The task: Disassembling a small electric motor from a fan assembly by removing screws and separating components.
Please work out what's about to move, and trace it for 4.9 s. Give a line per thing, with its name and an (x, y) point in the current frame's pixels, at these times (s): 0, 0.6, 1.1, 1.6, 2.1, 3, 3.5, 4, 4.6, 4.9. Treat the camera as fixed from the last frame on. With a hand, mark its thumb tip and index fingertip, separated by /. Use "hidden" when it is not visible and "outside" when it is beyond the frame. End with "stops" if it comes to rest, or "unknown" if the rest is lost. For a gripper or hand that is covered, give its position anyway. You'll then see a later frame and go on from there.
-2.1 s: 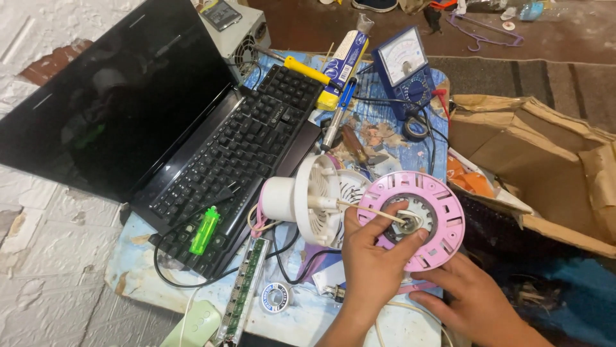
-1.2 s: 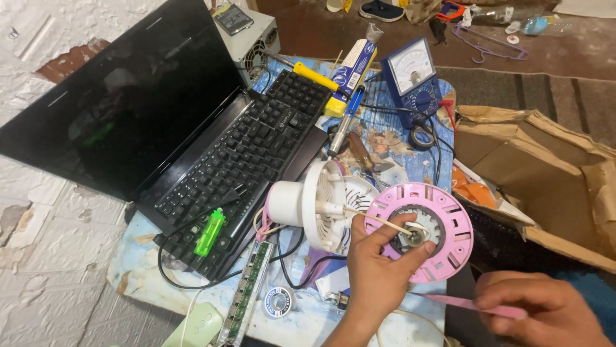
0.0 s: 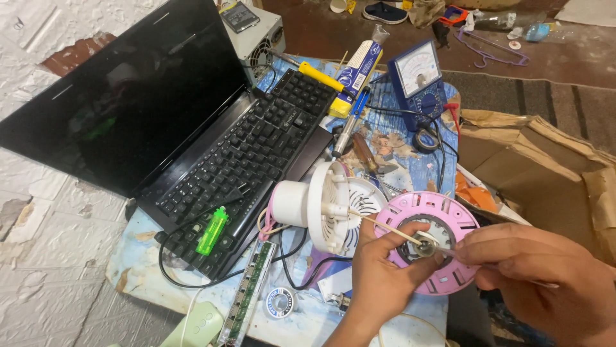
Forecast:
pink tweezers: (472, 258) (470, 262) (473, 271) (466, 268) (500, 278) (504, 276) (493, 275) (493, 276) (482, 277) (490, 289)
left hand: (442, 254)/(427, 228) (443, 260)/(429, 230) (441, 264)/(428, 232) (436, 266)/(427, 232) (438, 256)/(419, 225) (445, 258)/(426, 227) (440, 259)/(424, 231) (435, 262)/(425, 232) (435, 262)/(423, 231) (436, 254)/(418, 227)
right hand: (488, 273)/(501, 263) (489, 269)/(493, 271) (465, 260)/(451, 281) (458, 259)/(447, 274) (499, 288)/(505, 269) (529, 292)/(510, 271) (506, 291)/(505, 265) (497, 272)/(469, 262) (467, 283)/(453, 267) (483, 292)/(462, 271)

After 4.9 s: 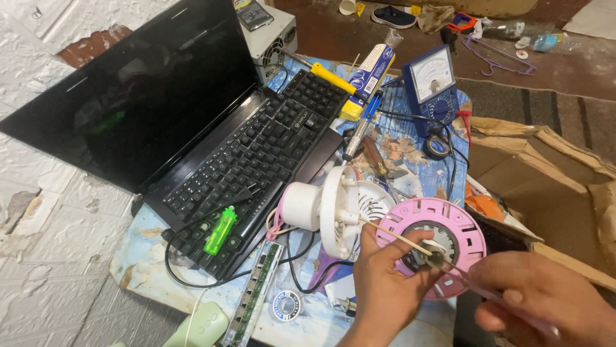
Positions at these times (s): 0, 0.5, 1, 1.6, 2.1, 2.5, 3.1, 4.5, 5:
pink tweezers: (499, 299) (477, 308) (469, 299) (488, 290) (481, 284) stops
right hand: (493, 302)/(470, 279) (463, 322)/(470, 306) (465, 309)/(477, 305) (475, 277)/(493, 281) (468, 275)/(468, 271) (473, 269)/(467, 272) (477, 273)/(470, 277) (478, 273)/(464, 275) (474, 275)/(464, 276)

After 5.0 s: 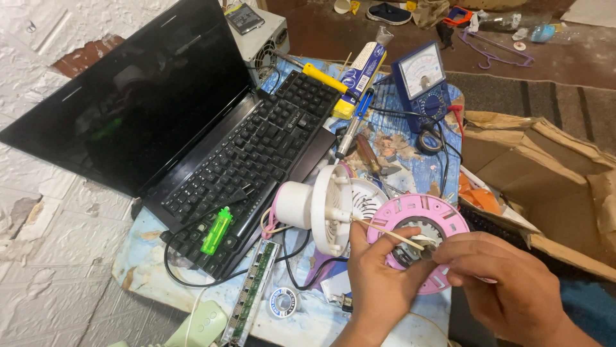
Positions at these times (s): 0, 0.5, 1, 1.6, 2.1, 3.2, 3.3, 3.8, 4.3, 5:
pink round motor housing: (418, 242) (416, 242) (416, 242) (416, 244) (416, 245) (424, 252) (427, 253) (426, 250) stops
pink tweezers: (472, 275) (469, 271) (466, 265) (462, 251) (452, 244) (474, 272) (482, 276) (484, 269) (487, 278) (489, 280)
left hand: (436, 255)/(417, 229) (435, 254)/(417, 228) (435, 255)/(417, 230) (435, 255)/(419, 229) (437, 256)/(421, 230) (449, 267)/(430, 239) (446, 269)/(433, 241) (443, 261)/(428, 233) (445, 261)/(429, 234) (447, 261)/(422, 230)
right hand: (461, 267)/(451, 268) (463, 271)/(450, 265) (449, 264)/(441, 257) (446, 251)/(443, 251) (446, 245)/(441, 246) (457, 267)/(449, 265) (464, 275)/(460, 273) (467, 271)/(460, 264) (471, 281)/(459, 273) (465, 271)/(462, 258)

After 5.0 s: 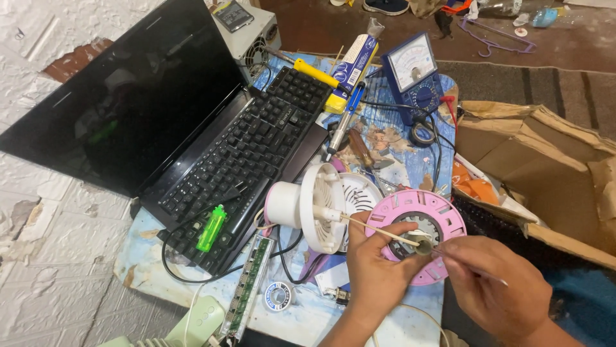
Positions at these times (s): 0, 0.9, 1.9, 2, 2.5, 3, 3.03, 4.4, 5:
pink tweezers: (474, 269) (464, 252) (453, 245) (453, 245) (458, 251) stops
right hand: (451, 260)/(448, 248) (438, 267)/(436, 239) (432, 252)/(439, 235) (434, 252)/(439, 237) (434, 252)/(436, 240) (434, 253)/(439, 242) (434, 253)/(439, 242) (434, 256)/(437, 240) (433, 261)/(441, 237)

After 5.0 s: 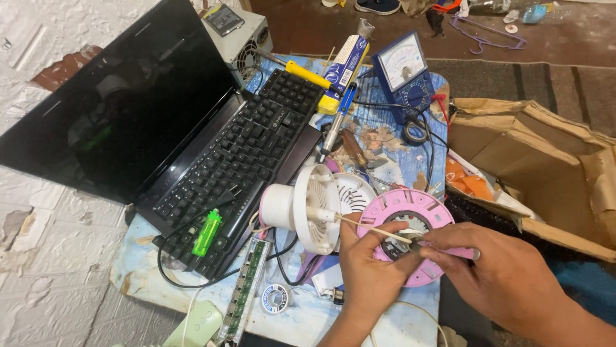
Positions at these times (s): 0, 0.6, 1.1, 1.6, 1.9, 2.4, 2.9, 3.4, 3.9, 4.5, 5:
pink round motor housing: (406, 236) (405, 236) (406, 238) (401, 233) (405, 234) (406, 233) (406, 239) (396, 239) (405, 242) (399, 242) (397, 250)
pink tweezers: (452, 251) (451, 253) (455, 253) (454, 246) (472, 253) (480, 258) (481, 229) (425, 190) (408, 198) hidden hidden
left hand: (425, 247)/(404, 223) (424, 247)/(404, 223) (427, 249)/(406, 224) (422, 245)/(404, 221) (422, 246)/(406, 220) (419, 247)/(405, 221) (424, 249)/(403, 219) (418, 282)/(341, 202) (452, 284)/(412, 224) (417, 298)/(446, 246) (429, 300)/(411, 228)
right hand: (426, 259)/(433, 235) (428, 261)/(432, 238) (435, 251)/(436, 246) (433, 241)/(427, 252) (446, 246)/(435, 255) (458, 249)/(445, 255) (462, 219)/(435, 213) (404, 193)/(405, 183) (390, 203)/(377, 207) (391, 200)/(376, 200) (398, 201)/(380, 198)

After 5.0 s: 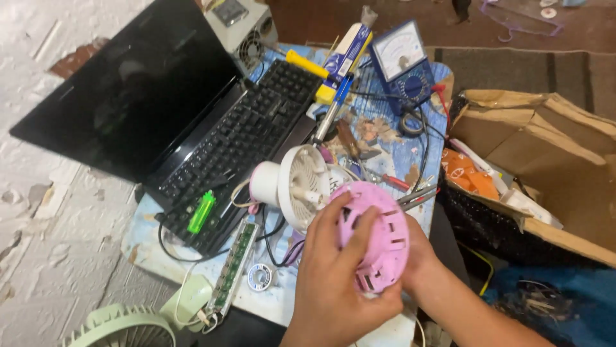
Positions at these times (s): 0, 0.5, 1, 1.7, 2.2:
pink round motor housing: (373, 236) (313, 245) (318, 262) (304, 257) (312, 253)
pink tweezers: hidden (393, 191) (389, 171) (363, 188) hidden
left hand: (392, 285)/(378, 214) (303, 277)/(288, 221) (317, 304)/(292, 236) (297, 294)/(280, 239) (284, 287)/(291, 235)
right hand: (384, 190)/(367, 185) (415, 187)/(388, 184) (420, 141)/(388, 166) (383, 153)/(354, 186) (395, 164)/(391, 158)

